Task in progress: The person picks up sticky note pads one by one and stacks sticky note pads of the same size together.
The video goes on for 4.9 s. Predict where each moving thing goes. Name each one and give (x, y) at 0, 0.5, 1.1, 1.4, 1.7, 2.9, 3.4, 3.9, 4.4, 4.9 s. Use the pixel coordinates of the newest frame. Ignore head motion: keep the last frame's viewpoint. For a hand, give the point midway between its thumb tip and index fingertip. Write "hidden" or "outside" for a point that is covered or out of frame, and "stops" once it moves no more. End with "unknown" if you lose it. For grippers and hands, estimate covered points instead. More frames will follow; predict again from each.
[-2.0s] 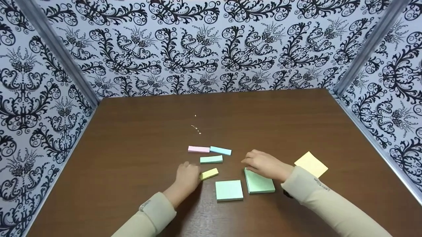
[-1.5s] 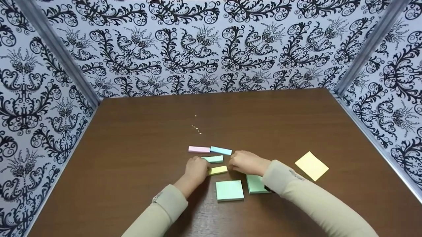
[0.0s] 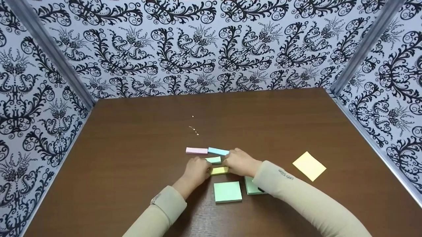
square yellow sticky note pad: (309, 166) (309, 166) (309, 167) (309, 167) (306, 167) (296, 165) (296, 167) (295, 167) (293, 166) (292, 166)
right hand: (229, 169) (281, 152) (313, 166) (312, 169) (308, 170) (294, 163) (298, 170) (296, 170) (292, 169) (287, 168)

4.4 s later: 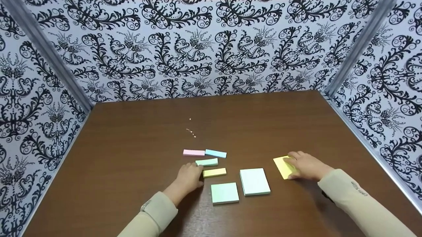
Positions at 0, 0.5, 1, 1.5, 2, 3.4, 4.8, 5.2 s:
square yellow sticky note pad: (288, 167) (287, 166) (287, 166) (286, 166) (269, 170) (252, 181) (252, 181) (251, 185)
right hand: (287, 170) (283, 169) (281, 170) (278, 169) (262, 173) (246, 183) (245, 183) (247, 174)

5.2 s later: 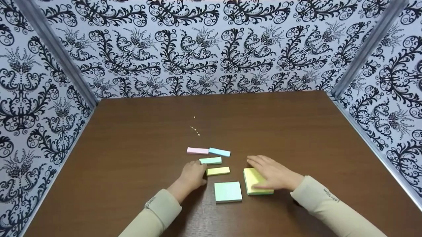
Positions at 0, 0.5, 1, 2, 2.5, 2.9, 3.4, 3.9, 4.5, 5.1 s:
narrow green sticky note pad: (210, 161) (210, 161) (210, 161) (210, 161) (209, 161) (210, 161) (214, 160) (217, 161) (220, 162) (221, 161)
narrow blue sticky note pad: (220, 152) (220, 152) (220, 152) (220, 152) (220, 152) (220, 152) (220, 152) (217, 149) (214, 147) (227, 148)
left hand: (206, 179) (206, 177) (205, 176) (201, 173) (197, 168) (197, 168) (199, 168) (206, 174) (208, 175) (209, 176)
right hand: (251, 174) (244, 157) (231, 172) (230, 159) (219, 162) (219, 161) (221, 162) (216, 163) (221, 163) (224, 161)

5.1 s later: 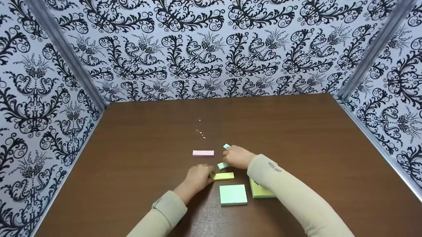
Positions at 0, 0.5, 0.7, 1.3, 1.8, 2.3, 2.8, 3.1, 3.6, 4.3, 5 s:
narrow green sticky note pad: (226, 164) (228, 163) (228, 163) (224, 171) (222, 175) stops
right hand: (229, 164) (235, 162) (238, 163) (237, 173) (233, 177) (235, 178) (235, 178) (235, 179) (236, 179) (236, 178) (237, 176)

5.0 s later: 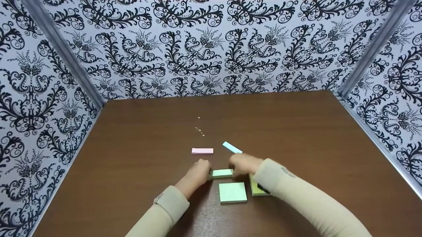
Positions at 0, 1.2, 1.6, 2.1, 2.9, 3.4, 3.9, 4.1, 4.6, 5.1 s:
narrow blue sticky note pad: (232, 148) (232, 151) (234, 155) (234, 155) (235, 161) (236, 161) (236, 162) (236, 161) (230, 161) (226, 172)
right hand: (237, 173) (237, 157) (239, 157) (236, 158) (238, 164) (236, 162) (241, 162) (242, 163) (238, 164) (235, 174)

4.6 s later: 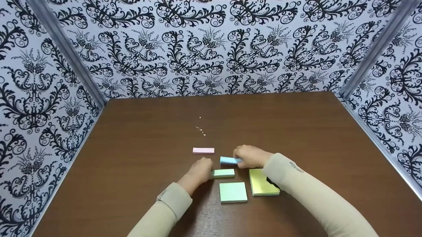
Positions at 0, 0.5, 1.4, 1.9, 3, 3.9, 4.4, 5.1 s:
narrow blue sticky note pad: (231, 161) (226, 171) stops
right hand: (239, 164) (235, 174) (230, 174) (230, 175) (231, 175) (231, 164) (218, 154) (215, 156)

